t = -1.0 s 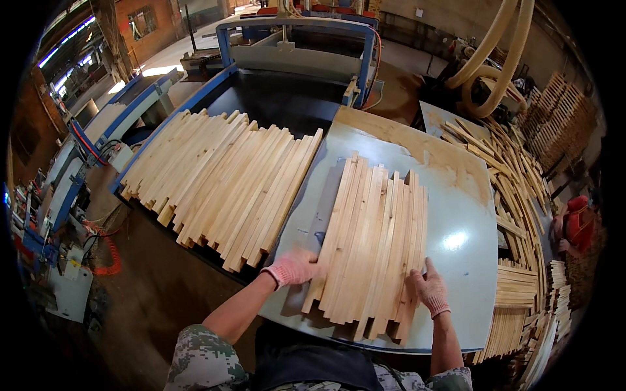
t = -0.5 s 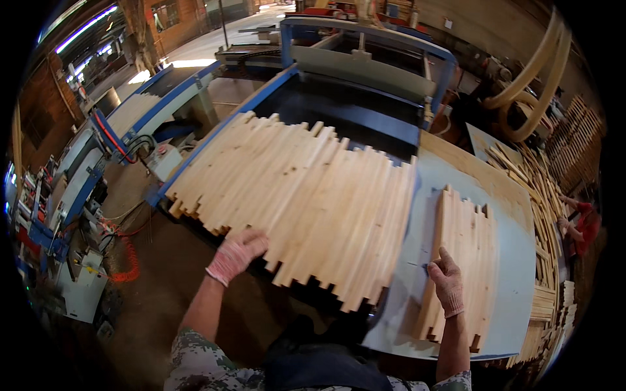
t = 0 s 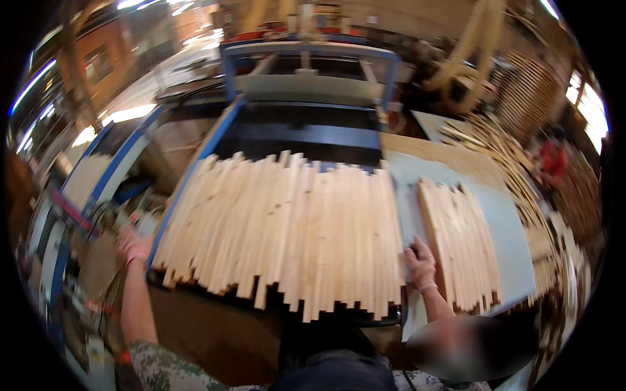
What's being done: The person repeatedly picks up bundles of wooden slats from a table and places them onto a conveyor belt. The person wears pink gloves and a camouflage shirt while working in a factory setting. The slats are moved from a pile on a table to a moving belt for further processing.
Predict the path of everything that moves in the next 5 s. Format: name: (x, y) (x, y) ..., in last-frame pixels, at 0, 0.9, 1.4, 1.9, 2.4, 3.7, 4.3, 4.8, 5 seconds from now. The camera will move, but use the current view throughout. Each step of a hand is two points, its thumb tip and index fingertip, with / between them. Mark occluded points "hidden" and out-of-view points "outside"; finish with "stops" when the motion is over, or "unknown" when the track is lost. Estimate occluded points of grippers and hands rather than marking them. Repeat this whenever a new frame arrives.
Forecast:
left hand: (146, 235)/(127, 226) (270, 344)/(267, 344) (270, 362)/(270, 364) (312, 342)/(310, 345) (344, 334)/(339, 337) (501, 334)/(495, 332) (553, 305)/(551, 302) (563, 291)/(561, 280) (564, 292)/(562, 280)
right hand: (409, 251)/(417, 239) (404, 251)/(411, 240) (400, 252)/(409, 240) (369, 356)/(365, 344) outside (478, 390)/outside (569, 309)/(566, 305) unknown

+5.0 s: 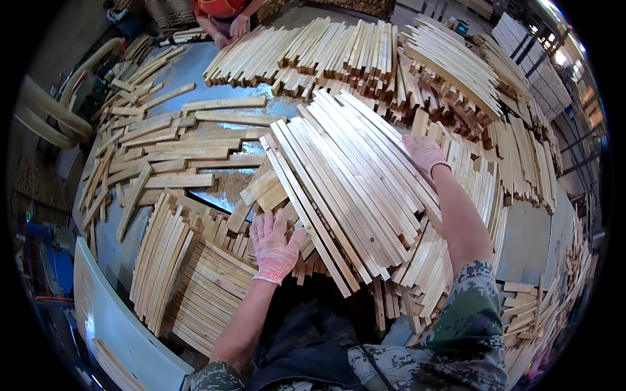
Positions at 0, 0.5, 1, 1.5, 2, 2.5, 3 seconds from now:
bundle of pale wooden slats: (344, 186) (342, 197) (339, 196) (340, 195) (310, 200) (155, 309) (148, 368)
left hand: (304, 233)/(278, 212) (297, 227)/(277, 213) (303, 229)/(279, 210) (294, 224)/(285, 208) (287, 234)/(263, 210) (170, 340)/(147, 321) (158, 384)/(152, 381)
right hand: (404, 137)/(415, 137) (384, 183)/(396, 183) (376, 185)/(385, 176) (376, 186)/(385, 181) (376, 181)/(374, 169) (184, 273)/(184, 259) (148, 352)/(149, 335)

